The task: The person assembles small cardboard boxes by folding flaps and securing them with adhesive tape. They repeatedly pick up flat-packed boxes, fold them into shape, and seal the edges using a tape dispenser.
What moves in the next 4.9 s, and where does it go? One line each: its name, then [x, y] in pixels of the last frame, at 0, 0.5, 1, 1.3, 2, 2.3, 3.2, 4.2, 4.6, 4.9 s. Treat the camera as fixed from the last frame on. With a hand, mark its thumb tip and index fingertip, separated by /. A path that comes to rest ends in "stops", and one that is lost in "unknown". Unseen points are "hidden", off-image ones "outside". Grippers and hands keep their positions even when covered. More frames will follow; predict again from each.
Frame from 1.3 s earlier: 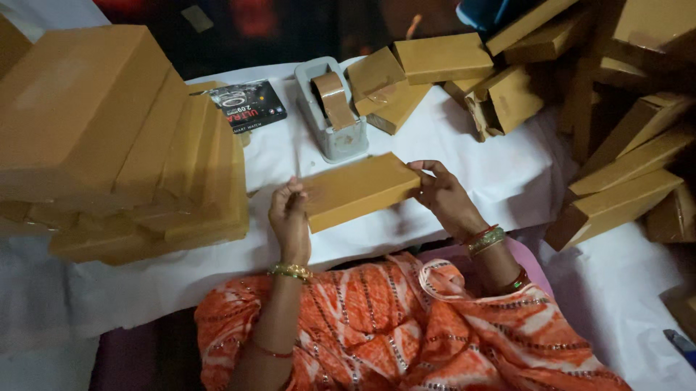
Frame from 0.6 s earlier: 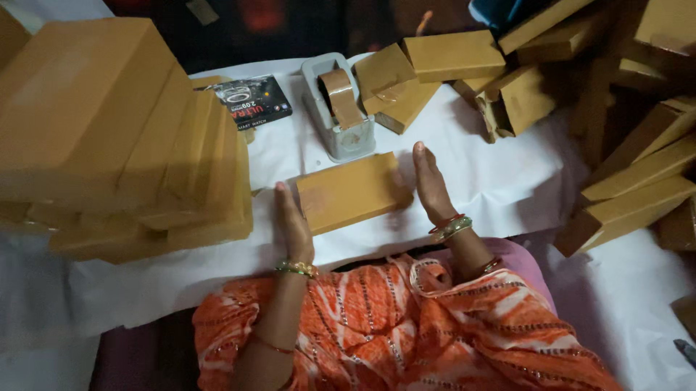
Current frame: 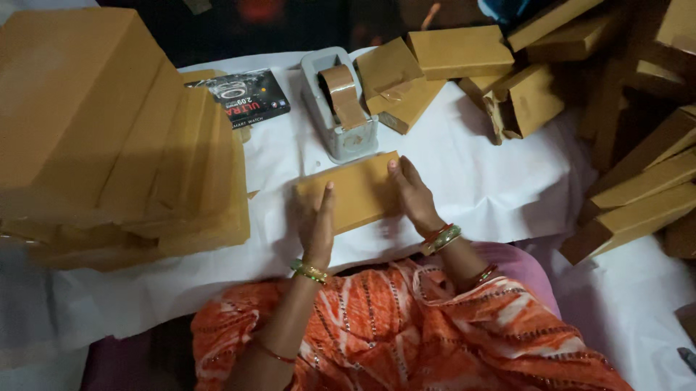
small brown cardboard box: [352, 193] [365, 181] [371, 204] [345, 214] [339, 239] [332, 231] [336, 218] [346, 229] [346, 225] [355, 232]
strip of brown adhesive tape: [350, 111] [350, 111] [350, 111] [350, 111] [349, 114] [362, 112] [369, 133] [352, 178] [364, 180] [346, 177]
left hand: [329, 187]/[307, 187] [323, 195]/[329, 194] [331, 183]/[319, 164] [339, 188]/[312, 148] [326, 188]/[310, 170] [324, 186]/[310, 165] [327, 178]/[311, 160] [354, 191]/[343, 168] [352, 189]/[339, 167] [339, 186]/[341, 168]
right hand: [395, 162]/[401, 157] [416, 156]/[408, 132] [379, 159]/[396, 122] [355, 165]/[359, 134] [353, 110]/[365, 113] [371, 104]/[369, 113] [360, 141]/[367, 139] [359, 183]/[362, 175] [360, 189]/[366, 187] [362, 185]/[369, 178]

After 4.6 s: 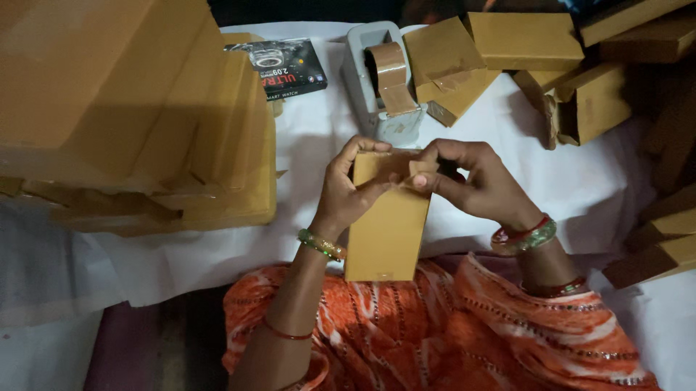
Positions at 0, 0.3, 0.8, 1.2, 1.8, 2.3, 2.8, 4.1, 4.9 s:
small brown cardboard box: [387, 216] [397, 224] [398, 208] [395, 213] [392, 217] [397, 183] [385, 179] [385, 178] [628, 154]
strip of brown adhesive tape: [413, 171] [392, 165] [404, 158] [387, 141] [387, 163] [356, 139] hidden hidden hidden
left hand: [398, 178]/[387, 154] [386, 173]/[390, 155] [384, 160]/[392, 153] [359, 140]/[362, 141] [368, 143]/[361, 136] [330, 141]/[339, 133] [348, 169]/[338, 158] [341, 178]/[336, 167] [356, 229]/[350, 213]
right hand: [411, 179]/[417, 178] [412, 175]/[420, 169] [412, 164]/[449, 104] [403, 167]/[406, 151] [387, 163]/[381, 150] [433, 137]/[439, 128] [434, 164]/[435, 155] [444, 174]/[449, 153] [600, 199]/[574, 202]

